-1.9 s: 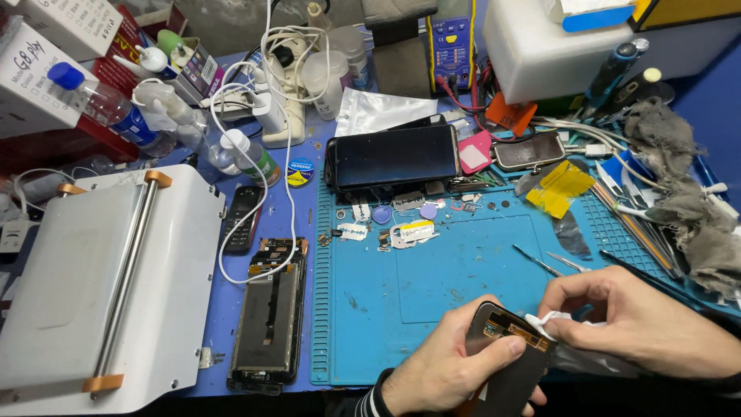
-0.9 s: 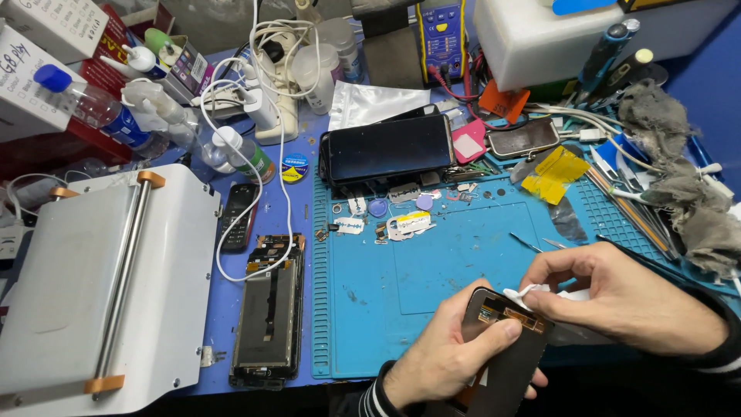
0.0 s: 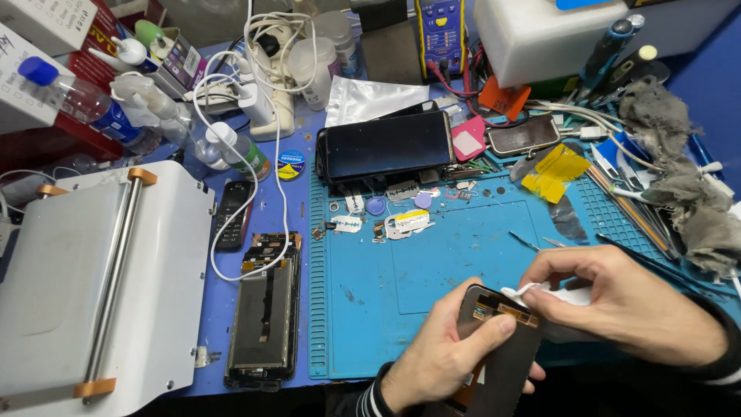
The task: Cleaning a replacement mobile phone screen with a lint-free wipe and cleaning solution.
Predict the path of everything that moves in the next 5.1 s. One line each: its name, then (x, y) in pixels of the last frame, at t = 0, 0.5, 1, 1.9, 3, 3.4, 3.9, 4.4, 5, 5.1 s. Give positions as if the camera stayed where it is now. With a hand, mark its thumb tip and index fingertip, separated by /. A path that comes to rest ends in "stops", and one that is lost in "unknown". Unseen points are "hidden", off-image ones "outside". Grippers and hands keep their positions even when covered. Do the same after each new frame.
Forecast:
phone screen with orange flex cable: (498, 357) (492, 368) (494, 368) (514, 354) (528, 360) (585, 245) (432, 256) (419, 250) stops
white lint-free wipe: (556, 303) (537, 290) (563, 299) (540, 293) (538, 285) (691, 197) (505, 326) (507, 334) (496, 349) (495, 352)
left hand: (513, 328)/(513, 310) (519, 332)/(525, 307) (519, 330)/(516, 316) (525, 340)/(538, 305) (531, 348)/(545, 320) (493, 285)/(485, 240) (434, 256)/(435, 249) (434, 256)/(424, 242) (431, 249)/(425, 231) (436, 249)/(412, 233)
right hand: (532, 303)/(529, 311) (517, 296)/(511, 296) (536, 307)/(536, 312) (520, 298)/(517, 299) (524, 293)/(516, 293) (695, 214)/(693, 198) (506, 307)/(513, 295) (508, 305)/(506, 295) (500, 324)/(499, 318) (497, 326)/(496, 318)

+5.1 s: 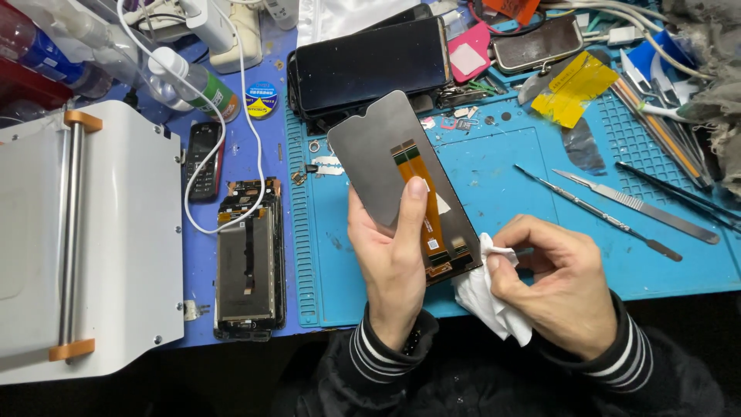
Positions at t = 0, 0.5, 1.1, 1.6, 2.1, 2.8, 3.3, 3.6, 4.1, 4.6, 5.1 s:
phone screen with orange flex cable: (404, 188) (458, 213) (472, 220) (501, 239) (503, 258) (453, 222) (470, 240) (463, 230) (492, 255) (382, 205) (419, 219)
white lint-free wipe: (490, 294) (518, 263) (522, 253) (556, 226) (561, 213) (518, 269) (529, 255) (524, 273) (551, 229) (497, 312) (536, 236)
left hand: (419, 189)/(394, 171) (478, 213)/(459, 186) (491, 218)/(473, 190) (508, 233)/(498, 193) (495, 235)/(502, 198) (451, 208)/(458, 184) (469, 217)/(475, 185) (463, 214)/(468, 187) (493, 236)/(499, 213) (367, 195)/(368, 164) (405, 205)/(410, 179)
right hand: (493, 267)/(492, 259) (509, 239)/(513, 234) (515, 230)/(518, 221) (543, 209)/(547, 204) (552, 198)/(557, 192) (509, 241)/(514, 237) (518, 228)/(522, 225) (511, 246)/(517, 244) (545, 197)/(554, 195) (500, 292)/(504, 290) (570, 212)/(561, 206)

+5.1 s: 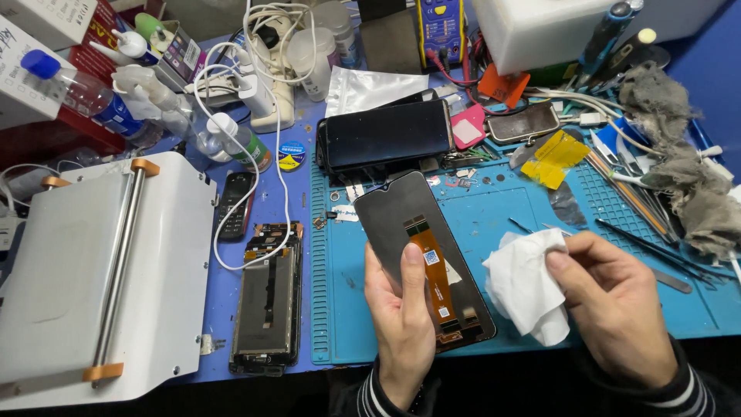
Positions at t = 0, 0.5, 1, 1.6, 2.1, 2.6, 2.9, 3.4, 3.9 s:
phone screen with orange flex cable: (425, 261) (446, 265) (499, 313) (482, 301) (450, 302) (305, 323) (419, 397) (318, 408) outside
white lint-free wipe: (527, 284) (520, 325) (555, 265) (535, 284) (592, 243) (622, 279) (527, 330) (357, 391) outside
dirty gray rag: (698, 203) (698, 203) (698, 203) (698, 203) (698, 203) (698, 203) (698, 203) (677, 190) (464, 300)
left hand: (414, 248)/(418, 227) (439, 255)/(440, 231) (501, 301)/(500, 264) (483, 287)/(485, 259) (429, 294)/(426, 252) (302, 355)/(267, 302) (413, 408)/(420, 349) outside/(325, 369) outside/(256, 408)
right hand: (554, 263)/(546, 257) (510, 304)/(508, 295) (548, 245)/(554, 246) (528, 261)/(533, 261) (634, 221)/(634, 213) (660, 273)/(645, 261) (565, 321)/(574, 286) (677, 206)/(671, 144) (490, 289)/(449, 271)

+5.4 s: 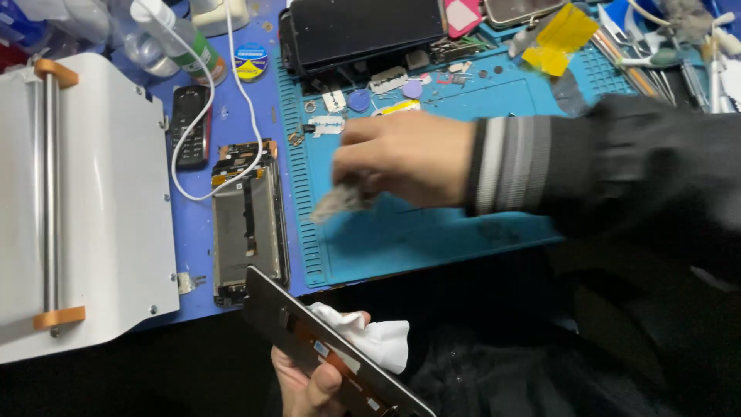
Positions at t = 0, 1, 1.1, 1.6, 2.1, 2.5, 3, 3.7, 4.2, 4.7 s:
phone screen with orange flex cable: (333, 357) (428, 287) (421, 289) (423, 272) (526, 244) (462, 200) (443, 179) stops
white lint-free wipe: (370, 336) (480, 245) (478, 247) (461, 216) (544, 184) (622, 159) (539, 194) (463, 210) (368, 263) (269, 306)
dirty gray rag: (345, 199) (548, 145) (567, 188) (735, 27) (668, 26) stops
left hand: (333, 369)/(332, 317) (450, 293)/(445, 262) (447, 291)/(437, 253) (441, 272)/(436, 248) (536, 252)/(539, 237) (467, 225)/(490, 206) (428, 295)/(427, 215) (421, 213)/(435, 203) (350, 265)/(353, 241) (258, 313)/(257, 292)
right hand: (379, 184)/(349, 181) (599, 132)/(562, 126) (608, 162)/(579, 171) (712, 87)/outside (539, 182)/(520, 168) (668, 134)/(670, 110) (569, 171)/(569, 122) (515, 219)/(481, 215) (461, 253)/(418, 246) outside

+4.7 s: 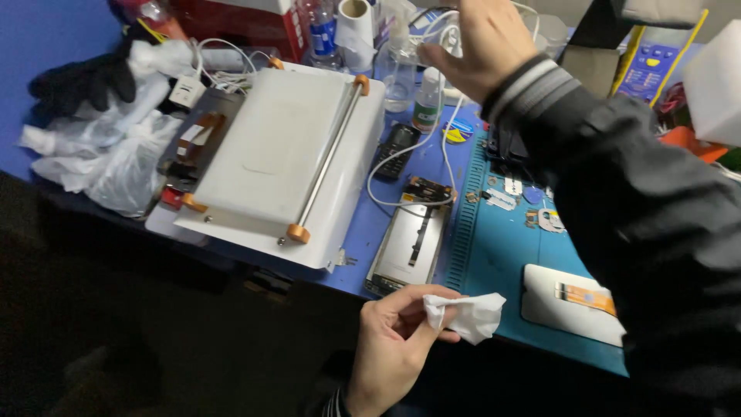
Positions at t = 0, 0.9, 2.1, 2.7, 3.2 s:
white lint-free wipe: (465, 315) (446, 274) (439, 326) (474, 329) (692, 365)
clear spray bottle with white trigger: (399, 72) (627, 327) (401, 39) (419, 59) (419, 59)
left hand: (456, 316)/(458, 300) (440, 286)/(420, 279) (430, 331)/(417, 327) (465, 334)/(449, 319) (635, 364)/(630, 324)
right hand: (431, 46)/(445, 4) (615, 325)/(613, 208) outside/(399, 3) (458, 132)/(472, 101) (704, 376)/(694, 353)

